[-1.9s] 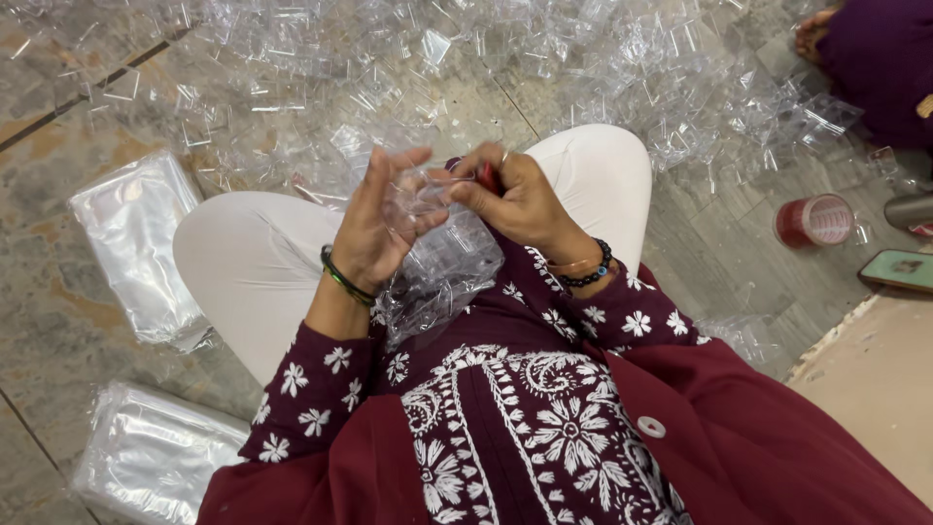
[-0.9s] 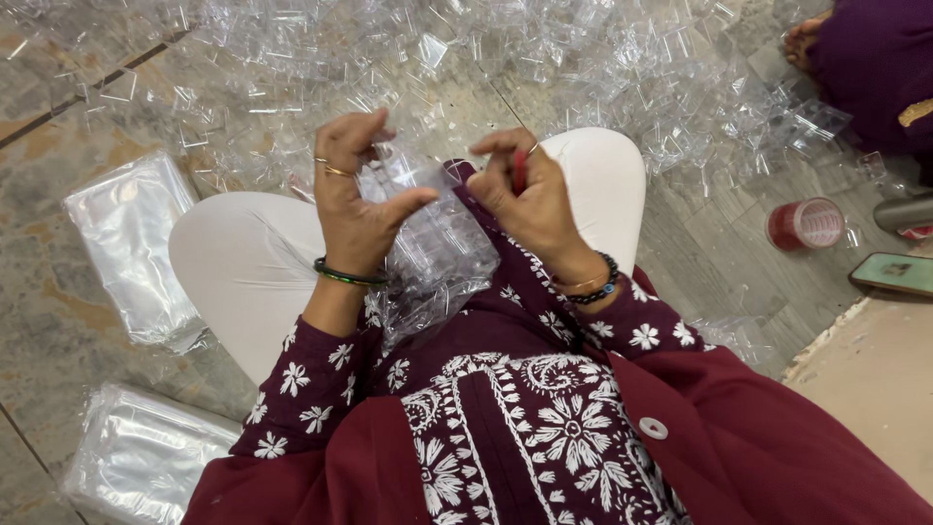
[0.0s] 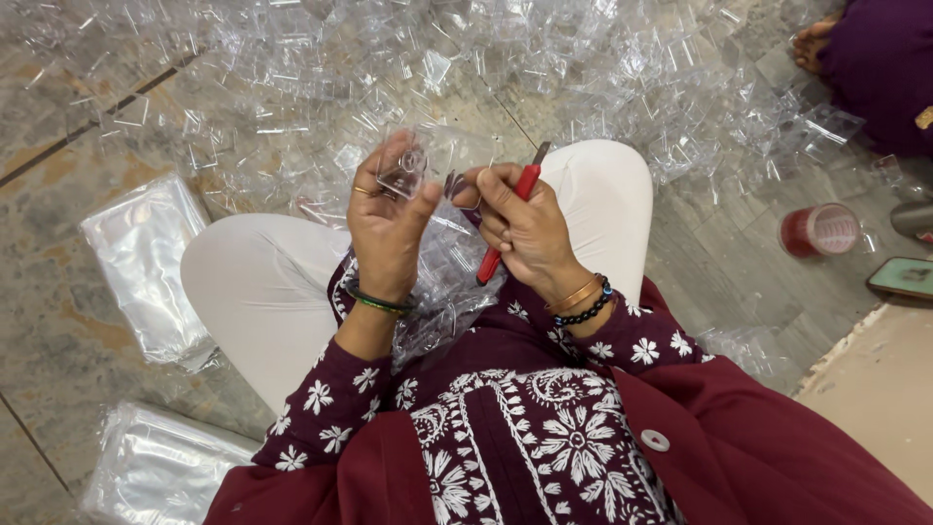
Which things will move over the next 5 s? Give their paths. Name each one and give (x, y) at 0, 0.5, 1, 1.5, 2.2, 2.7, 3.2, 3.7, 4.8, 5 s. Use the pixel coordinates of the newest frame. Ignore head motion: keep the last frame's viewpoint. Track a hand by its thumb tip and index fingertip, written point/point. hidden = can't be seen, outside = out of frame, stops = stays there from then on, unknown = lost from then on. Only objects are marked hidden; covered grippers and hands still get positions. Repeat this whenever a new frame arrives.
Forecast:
red craft knife: (513, 213) (508, 205) (531, 181) (499, 106) (405, 97) (398, 174) (477, 210) (503, 227) (482, 275) (483, 282)
small clear plastic box: (426, 166) (410, 192) (442, 216) hidden hidden hidden hidden hidden hidden hidden
small clear plastic box: hidden hidden hidden hidden hidden (378, 178) (392, 183) (403, 214) (456, 262) (460, 251)
left hand: (429, 184)/(399, 144) (423, 193)/(396, 163) (417, 204)/(436, 206) (328, 150)/(311, 136) (326, 142)/(324, 146) (339, 147)/(388, 161) (339, 169)/(390, 134) (329, 208)/(399, 157) (406, 244)/(459, 199) (410, 251)/(458, 208)
right hand: (490, 175)/(474, 179) (470, 207)/(458, 200) (494, 179)/(511, 169) (459, 132)/(491, 53) (401, 114)/(408, 99) (395, 168)/(379, 154) (433, 227)/(431, 192) (466, 264)/(456, 218) (467, 310)/(473, 286) (469, 315)/(467, 293)

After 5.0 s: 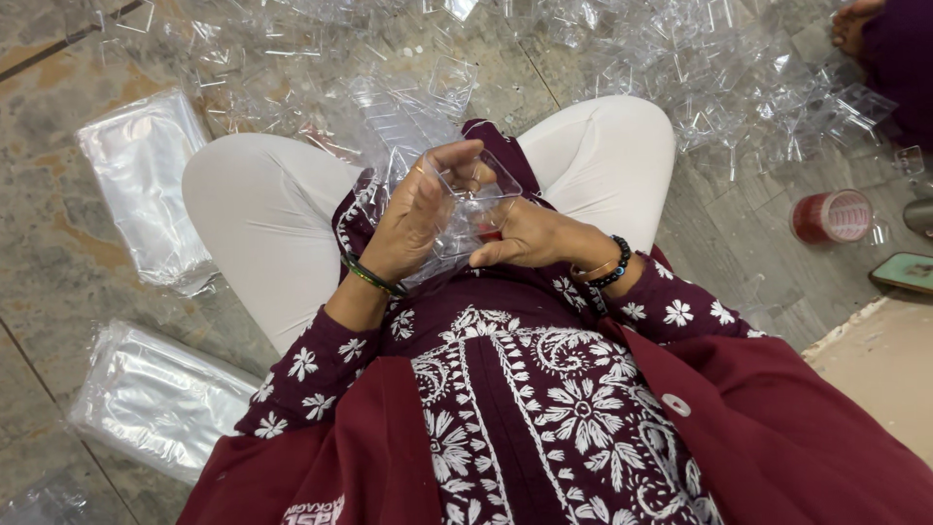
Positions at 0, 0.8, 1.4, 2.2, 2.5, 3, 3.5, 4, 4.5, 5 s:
red craft knife: (490, 233) (469, 220) (512, 191) (488, 155) (482, 173) (488, 167) (470, 212) (494, 202) (469, 204) (484, 88)
small clear plastic box: (471, 195) (461, 189) (443, 155) (414, 157) (411, 159) (401, 154) (384, 158) (420, 162) (415, 170) (449, 87)
left hand: (423, 182)/(474, 150) (414, 185)/(461, 142) (457, 200)/(415, 112) (427, 198)/(391, 130) (435, 204)/(383, 128) (429, 193)/(379, 121) (427, 168)/(365, 113) (434, 165)/(397, 126) (399, 164)/(384, 134) (372, 128)/(342, 87)
right hand: (474, 264)/(472, 245) (459, 253)/(460, 225) (481, 206)/(482, 169) (457, 212)/(481, 150) (454, 202)/(481, 173) (455, 204)/(484, 177) (441, 217)/(474, 214) (469, 169)/(462, 183) (435, 200)/(451, 212) (474, 87)/(483, 87)

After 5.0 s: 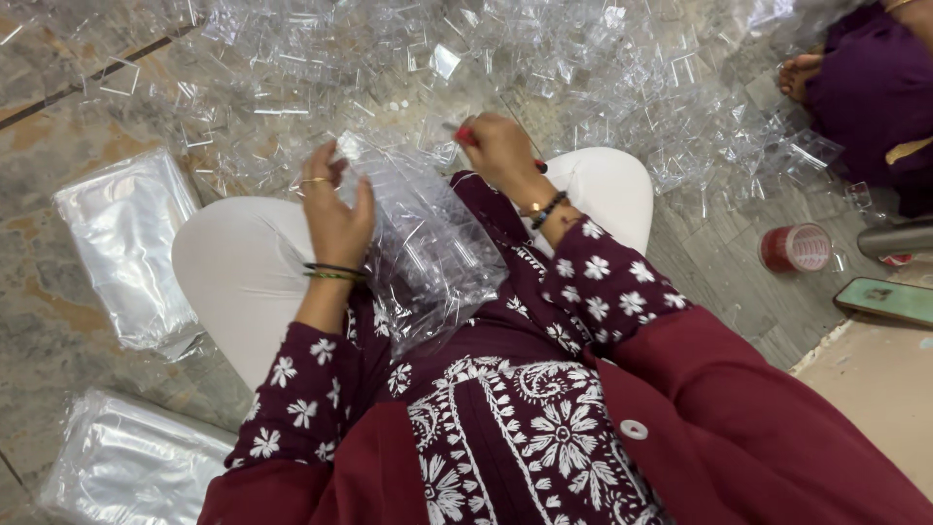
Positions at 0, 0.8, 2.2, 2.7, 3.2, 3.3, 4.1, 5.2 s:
red craft knife: (468, 137) (594, 77) (475, 232) (502, 172) (493, 222) (470, 197) (486, 200) (485, 211)
small clear plastic box: hidden (602, 39) (429, 206) (410, 219) (418, 228) (438, 254) (428, 205) (438, 181)
left hand: (361, 179)/(331, 142) (347, 185)/(335, 174) (412, 249)/(365, 159) (332, 180)/(410, 189) (354, 174)/(406, 203) (400, 200)/(438, 228) (391, 205)/(403, 173) (359, 172)/(401, 187)
right hand: (459, 136)/(467, 136) (579, 82)/(597, 69) (470, 246)/(460, 214) (500, 184)/(492, 147) (478, 237)/(460, 210) (472, 210)/(460, 182) (457, 194)/(464, 199) (460, 201)/(455, 196)

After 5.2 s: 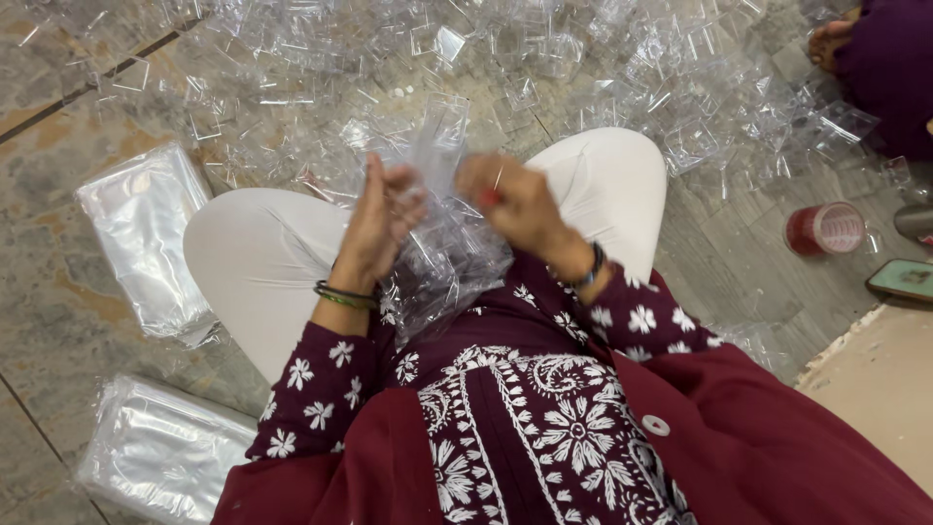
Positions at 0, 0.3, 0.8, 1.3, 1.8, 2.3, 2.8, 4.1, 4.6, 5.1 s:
red craft knife: (490, 197) (492, 133) (544, 112) (514, 189) (512, 161) (502, 188) (508, 194) (471, 220) (504, 224) (522, 119)
small clear plastic box: (434, 168) (443, 119) stops
small clear plastic box: hidden hidden hidden (468, 170) (416, 197) (428, 239) (476, 282) (436, 271) (442, 216) (476, 121)
left hand: (365, 161)/(409, 174) (313, 165)/(349, 168) (341, 165)/(360, 169) (466, 187)/(469, 157) (449, 227)/(388, 148) (448, 241)/(403, 165) (451, 313)/(483, 230) (448, 289)/(469, 219) (464, 243)/(429, 168) (335, 158)/(357, 160)
right hand: (465, 188)/(460, 183) (466, 139)/(464, 135) (508, 117)/(532, 89) (478, 193)/(494, 163) (513, 175)/(498, 149) (498, 199)/(490, 166) (510, 207)/(495, 179) (478, 230)/(461, 212) (464, 225)/(453, 215) (491, 107)/(488, 99)

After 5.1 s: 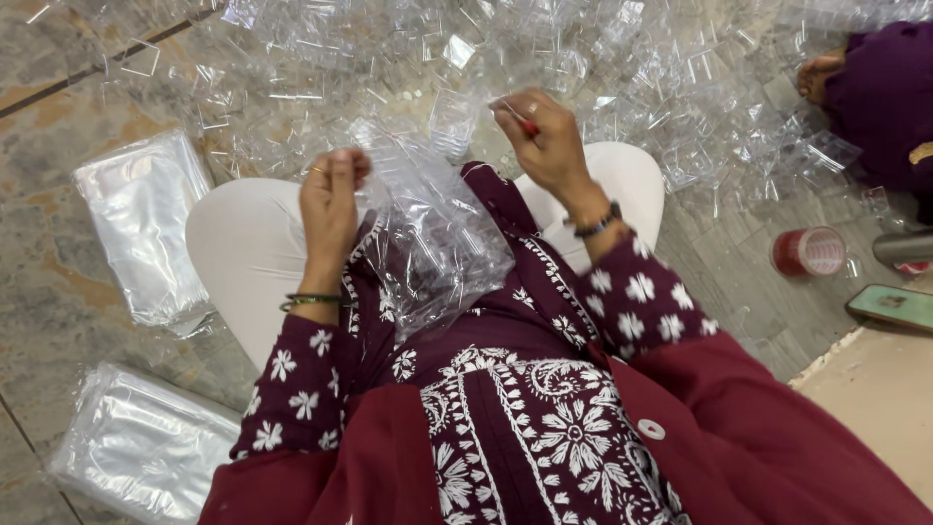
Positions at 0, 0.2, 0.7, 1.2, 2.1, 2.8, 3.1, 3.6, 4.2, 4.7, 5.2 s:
red craft knife: (528, 128) (490, 129) (555, 59) (570, 69) (524, 203) (509, 196) (479, 176) (469, 219) (503, 194) (502, 223) (454, 163)
small clear plastic box: (488, 124) (453, 122) (456, 115) stops
small clear plastic box: hidden hidden hidden (542, 90) (430, 181) (438, 212) (411, 195) (404, 208) (433, 244) (416, 249) (461, 300)
left hand: (341, 155)/(362, 159) (318, 155)/(332, 157) (333, 172)/(343, 175) (343, 171)/(348, 175) (414, 181)/(415, 156) (394, 189)/(433, 174) (363, 182)/(382, 160) (353, 187)/(389, 172) (406, 193)/(451, 227) (405, 200)/(440, 241) (451, 249)/(474, 284)
right hand: (498, 115)/(495, 107) (474, 126)/(469, 119) (529, 63)/(548, 58) (557, 68)/(558, 59) (492, 215)/(476, 171) (470, 196)/(463, 194) (481, 175)/(460, 176) (468, 233)/(460, 205) (501, 209)/(492, 183) (490, 253)/(472, 232) (452, 176)/(434, 156)

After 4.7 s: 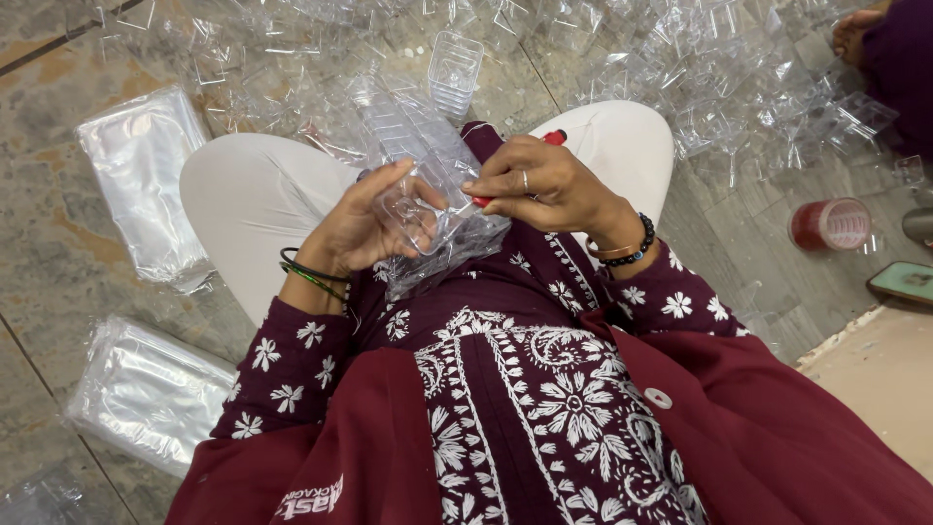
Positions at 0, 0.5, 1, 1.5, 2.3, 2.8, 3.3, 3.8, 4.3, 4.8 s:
red craft knife: (499, 184) (450, 120) (449, 187) (487, 119) (501, 119) (515, 193) (522, 186) (526, 60) (457, 165) (465, 176)
small clear plastic box: (413, 211) (458, 265) (419, 206) (433, 212) (409, 160) (435, 167) (439, 147) (419, 104) (433, 149) (431, 140)
left hand: (401, 160)/(438, 204) (448, 212)/(473, 249) (395, 149)/(433, 174) (405, 170)/(450, 179) (404, 195)/(402, 126) (449, 208)/(397, 127) (398, 175)/(375, 108) (408, 115)/(427, 86) (424, 154)/(412, 94) (443, 163)/(427, 101)
right hand: (486, 216)/(468, 192) (448, 135)/(430, 112) (455, 201)/(443, 175) (486, 126)/(480, 98) (503, 132)/(498, 110) (494, 160)/(481, 164) (500, 155)/(491, 159) (501, 66)/(500, 34) (429, 208)/(456, 163) (435, 198)/(455, 181)

